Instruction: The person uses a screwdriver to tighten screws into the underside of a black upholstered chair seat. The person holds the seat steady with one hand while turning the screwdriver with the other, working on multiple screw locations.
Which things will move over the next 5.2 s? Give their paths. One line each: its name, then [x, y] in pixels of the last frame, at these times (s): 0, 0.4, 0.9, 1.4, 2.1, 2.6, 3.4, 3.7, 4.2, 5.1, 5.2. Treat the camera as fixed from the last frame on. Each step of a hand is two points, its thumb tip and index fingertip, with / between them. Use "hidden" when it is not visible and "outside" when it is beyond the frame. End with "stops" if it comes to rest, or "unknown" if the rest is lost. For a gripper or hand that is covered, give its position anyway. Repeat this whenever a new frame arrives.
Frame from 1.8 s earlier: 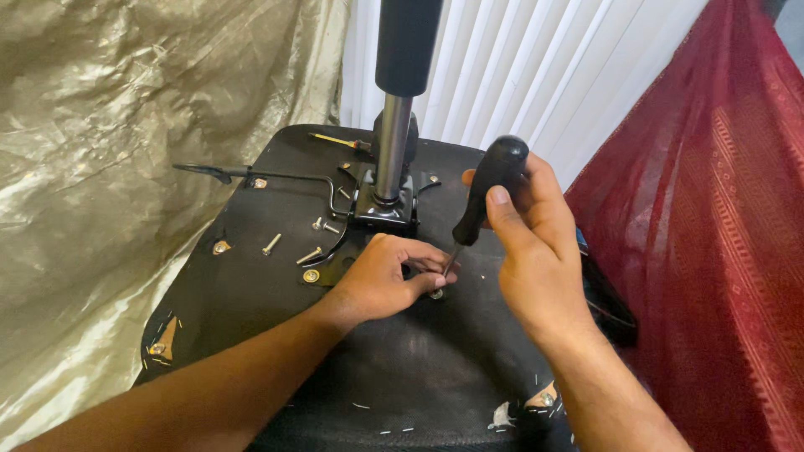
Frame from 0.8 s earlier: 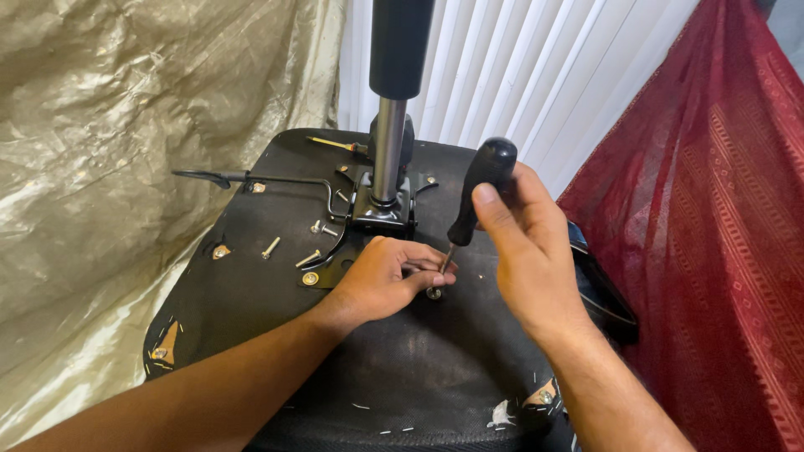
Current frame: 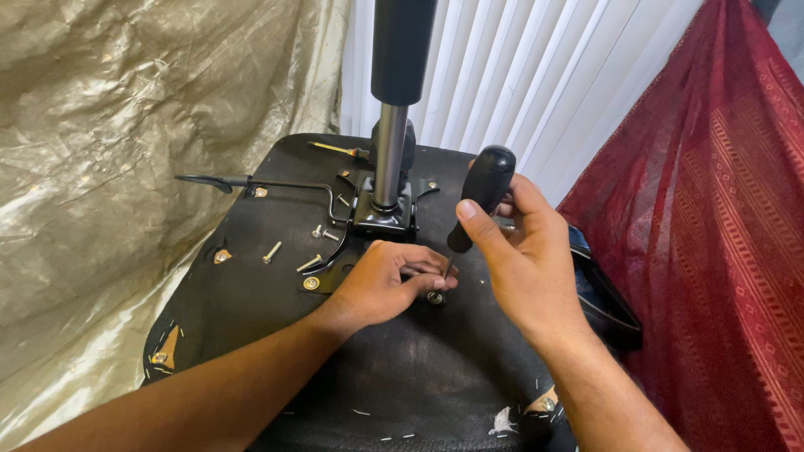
right hand: [466, 209]/[469, 183] [484, 199]/[471, 172] [468, 209]/[476, 170] [476, 200]/[475, 169] [482, 200]/[487, 164] [487, 200]/[488, 157] [464, 210]/[497, 148] [467, 204]/[485, 162] [488, 203]/[488, 157] [485, 203]/[478, 158] [480, 204]/[471, 177]

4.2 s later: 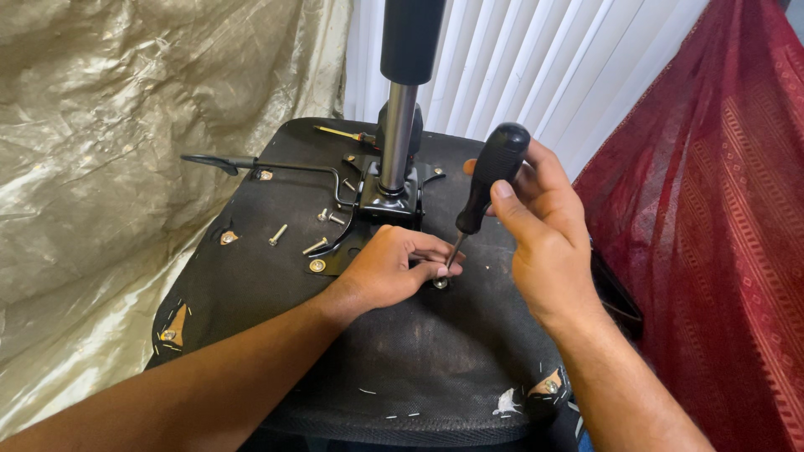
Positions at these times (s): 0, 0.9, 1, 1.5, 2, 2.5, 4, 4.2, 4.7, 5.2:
black-handled screwdriver: [484, 190] [480, 188] [482, 187] [483, 188] [488, 189] [479, 188] [473, 203] [474, 198] [495, 199] [491, 195]
left hand: [442, 268]/[457, 259] [442, 268]/[457, 258] [443, 265]/[456, 257] [437, 266]/[455, 255] [439, 267]/[456, 256] [442, 271]/[457, 255] [447, 283]/[438, 269] [449, 281]/[451, 264] [448, 280]/[451, 264] [442, 283]/[456, 266]
right hand: [499, 187]/[500, 140] [496, 187]/[490, 141] [491, 188]/[482, 160] [493, 184]/[492, 142] [481, 186]/[479, 157] [488, 191]/[480, 150] [457, 204]/[486, 134] [468, 194]/[487, 122] [496, 173]/[526, 129] [516, 168]/[517, 124]

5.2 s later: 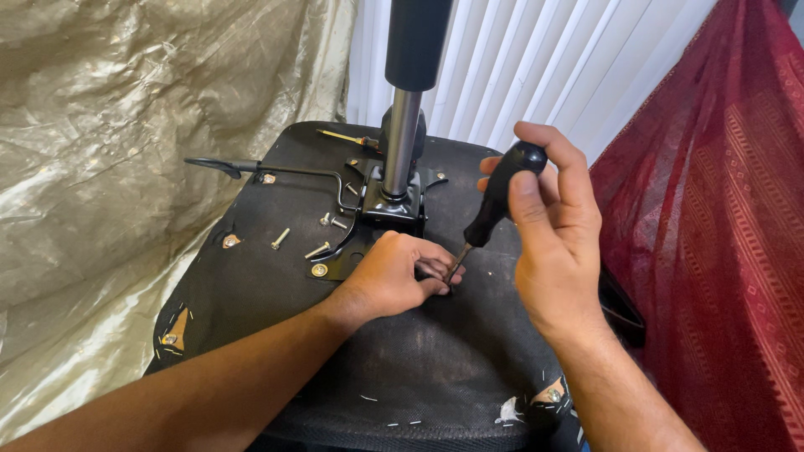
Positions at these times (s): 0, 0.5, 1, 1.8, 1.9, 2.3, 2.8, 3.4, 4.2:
left hand: [444, 290]/[458, 273] [444, 289]/[452, 272] [444, 293]/[457, 273] [442, 283]/[457, 272] [442, 283]/[460, 271] [448, 282]/[462, 266] [447, 269]/[462, 261] [443, 276]/[464, 263] [443, 275]/[463, 266]
right hand: [521, 178]/[522, 134] [522, 177]/[512, 136] [518, 174]/[518, 138] [525, 173]/[523, 132] [507, 180]/[521, 130] [485, 198]/[523, 137] [511, 185]/[496, 159] [513, 188]/[504, 152] [497, 195]/[506, 147]

